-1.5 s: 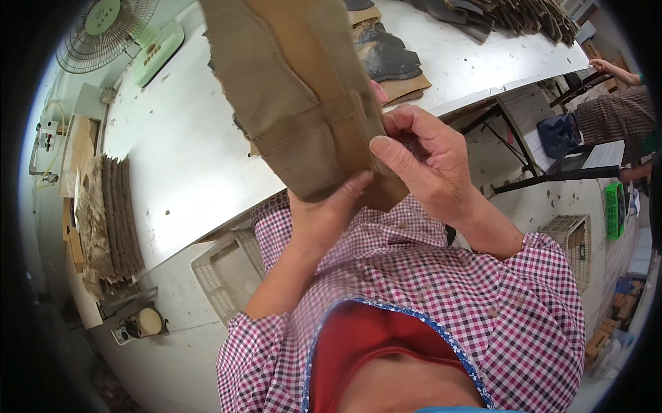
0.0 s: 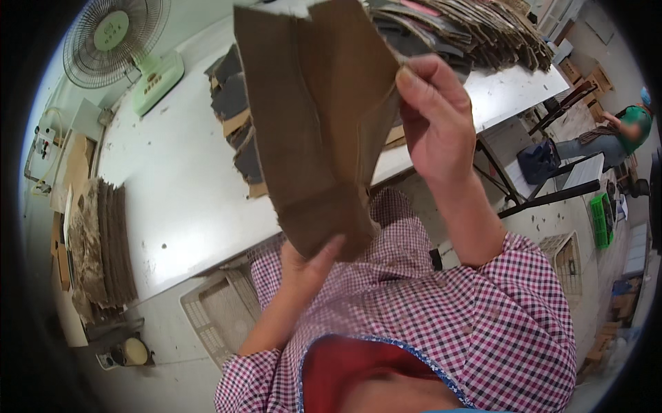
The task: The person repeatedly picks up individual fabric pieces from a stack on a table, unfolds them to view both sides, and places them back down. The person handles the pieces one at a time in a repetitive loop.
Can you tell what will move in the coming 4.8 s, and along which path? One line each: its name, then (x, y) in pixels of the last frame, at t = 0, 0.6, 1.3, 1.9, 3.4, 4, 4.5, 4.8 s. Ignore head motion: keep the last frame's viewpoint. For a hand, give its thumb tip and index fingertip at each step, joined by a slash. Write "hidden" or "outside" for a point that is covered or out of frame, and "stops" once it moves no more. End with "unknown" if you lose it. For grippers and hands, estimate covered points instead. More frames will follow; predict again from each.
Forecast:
brown fabric piece with furry lining: (316, 129) (289, 115) (323, 182) (318, 186) (366, 171) (348, 188) (332, 189) (340, 188)
left hand: (338, 239)/(330, 223) (232, 198)/(234, 175) (291, 235)/(285, 216) (284, 241)/(282, 229) (308, 200)/(318, 175) unknown
right hand: (411, 75)/(395, 74) (323, 138)/(312, 125) (328, 204)/(299, 184) (315, 206)/(274, 196) (424, 135)/(430, 123) (403, 134)/(410, 134) (406, 129)/(408, 129) (372, 173)/(368, 143)

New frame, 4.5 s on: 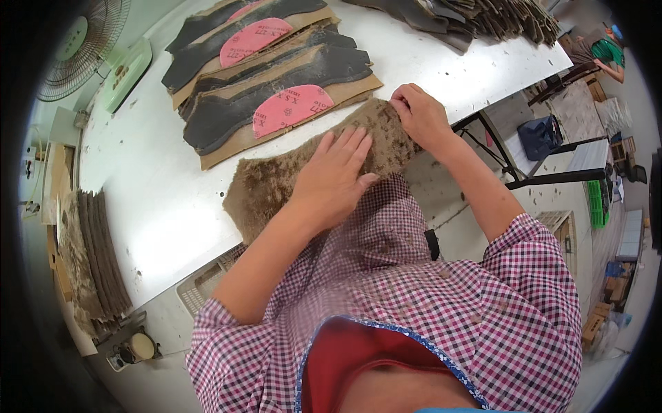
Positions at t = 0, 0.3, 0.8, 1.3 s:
brown fabric piece with furry lining: (319, 170) (327, 169) (323, 164) (145, 224)
left hand: (367, 174)/(363, 134) (365, 172)/(359, 131) (322, 150)/(304, 142) (126, 228)/(120, 230)
right hand: (397, 102)/(399, 102) (361, 151)/(355, 119) (393, 117)/(397, 89) (419, 97)/(418, 75)

